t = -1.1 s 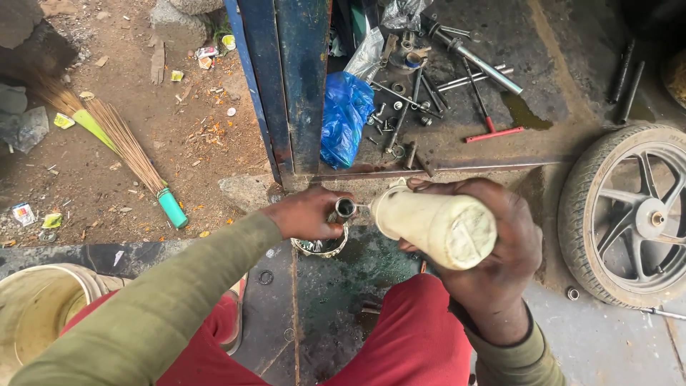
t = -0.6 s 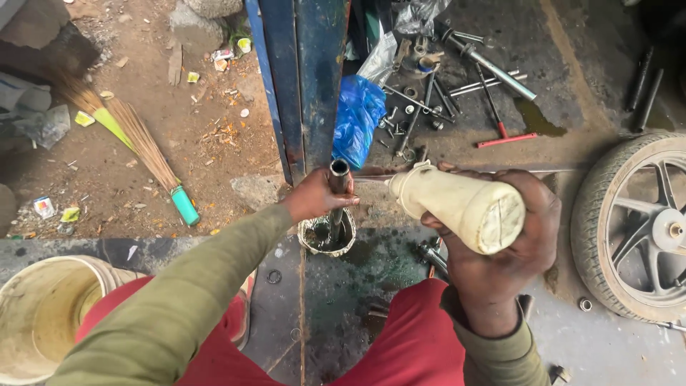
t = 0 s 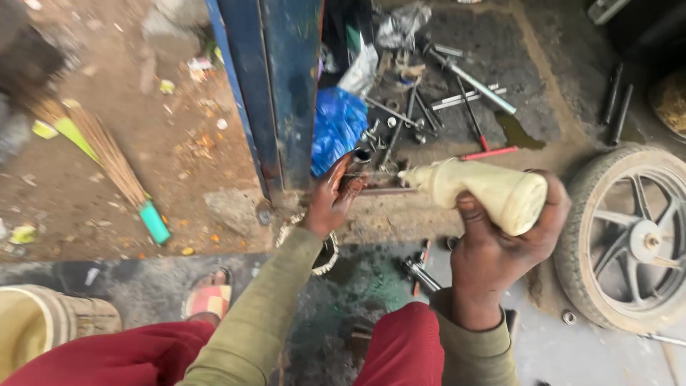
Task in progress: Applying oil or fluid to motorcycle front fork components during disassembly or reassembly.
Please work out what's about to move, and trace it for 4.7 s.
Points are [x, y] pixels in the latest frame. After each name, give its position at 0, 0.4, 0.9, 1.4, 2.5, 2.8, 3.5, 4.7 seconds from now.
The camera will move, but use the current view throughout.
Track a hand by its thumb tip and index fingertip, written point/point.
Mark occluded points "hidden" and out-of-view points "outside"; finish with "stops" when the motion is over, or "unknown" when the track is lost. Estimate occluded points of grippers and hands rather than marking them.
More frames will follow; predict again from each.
cream plastic squeeze bottle: [482, 191] [478, 191] [484, 186] [466, 195] [471, 190] [471, 190] [479, 188] [471, 186]
dark metal fork tube: [345, 188] [353, 191] [358, 183] [346, 182] [365, 178] [352, 181] [359, 173] [351, 169]
left hand: [358, 182]/[349, 153] [352, 167]/[365, 152] [379, 188]/[374, 154] [374, 177]/[366, 164] [373, 171]/[371, 151] [374, 173]/[368, 155] [358, 159]/[367, 147] [358, 167]/[357, 152]
right hand: [458, 192]/[524, 183] [467, 190]/[518, 182] [480, 186]/[523, 177] [486, 194]/[474, 182] [475, 192]/[507, 185] [476, 193]/[511, 184] [481, 191]/[515, 186] [475, 190]/[510, 185]

